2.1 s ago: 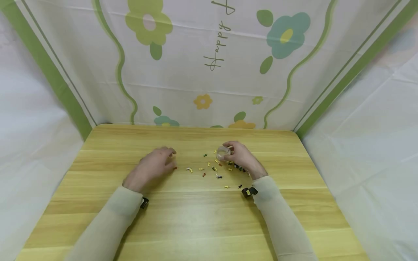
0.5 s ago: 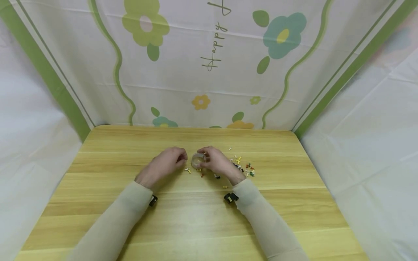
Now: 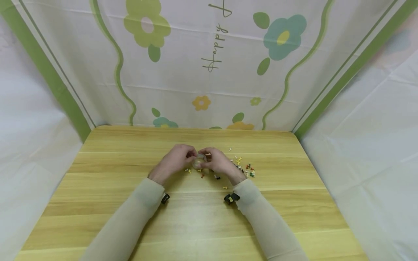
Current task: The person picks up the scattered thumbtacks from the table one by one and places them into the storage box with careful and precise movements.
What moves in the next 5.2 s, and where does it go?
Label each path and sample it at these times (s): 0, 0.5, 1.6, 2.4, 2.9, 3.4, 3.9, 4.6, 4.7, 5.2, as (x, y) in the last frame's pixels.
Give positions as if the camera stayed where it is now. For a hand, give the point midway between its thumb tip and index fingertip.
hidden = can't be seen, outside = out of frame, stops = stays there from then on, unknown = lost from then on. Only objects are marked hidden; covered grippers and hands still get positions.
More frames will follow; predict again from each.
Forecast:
yellow thumbtack: (189, 172) (189, 172) (189, 172) (189, 172) (189, 172) (189, 172) (191, 171) (194, 162) (195, 161) hidden
left hand: (195, 159) (192, 161) (186, 171) (192, 162) (195, 161) (190, 167) (189, 174) (193, 163) (194, 162) (195, 160)

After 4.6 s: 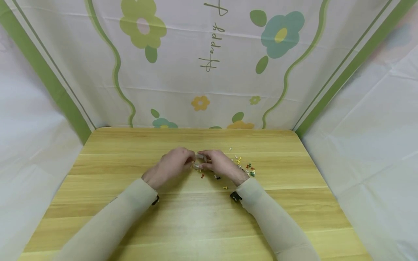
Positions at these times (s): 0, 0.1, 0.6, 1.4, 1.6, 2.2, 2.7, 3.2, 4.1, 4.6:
left hand: (192, 163) (193, 162) (194, 160) (197, 172) (198, 179) (197, 184) (203, 182) (202, 187) (195, 169) (196, 162)

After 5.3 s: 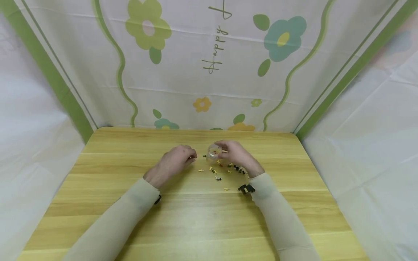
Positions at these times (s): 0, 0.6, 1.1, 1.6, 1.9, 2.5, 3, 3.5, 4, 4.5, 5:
clear round plastic storage box: (214, 152) (222, 153) (222, 154) (222, 155) stops
left hand: (194, 160) (196, 164) (200, 171) (201, 172) (202, 172) (208, 165) (215, 159) (221, 156) (219, 155) (213, 152) (214, 154)
right hand: (215, 151) (222, 152) (223, 153) (223, 154) stops

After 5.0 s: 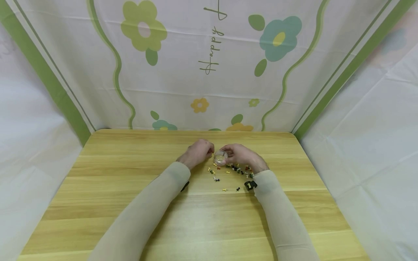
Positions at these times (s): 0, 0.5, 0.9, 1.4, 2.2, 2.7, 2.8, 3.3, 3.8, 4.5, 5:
left hand: (212, 154) (212, 153) (212, 152) (214, 155) (214, 154) (204, 157) (204, 157) (205, 159) (214, 156) (217, 158) (212, 166)

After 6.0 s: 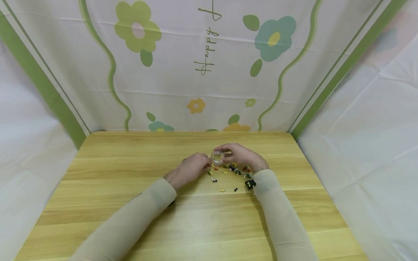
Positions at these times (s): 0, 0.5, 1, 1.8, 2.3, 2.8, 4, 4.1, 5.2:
left hand: (209, 169) (213, 161) (217, 159) (213, 173) (211, 176) (211, 176) (216, 161) (216, 161) (213, 178)

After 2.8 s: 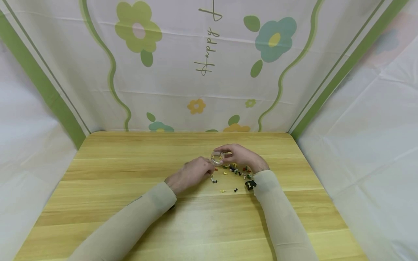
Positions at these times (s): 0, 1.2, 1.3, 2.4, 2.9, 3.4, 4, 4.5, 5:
left hand: (211, 176) (216, 162) (216, 162) (213, 179) (213, 175) (214, 162) (215, 161) (216, 166) (214, 179)

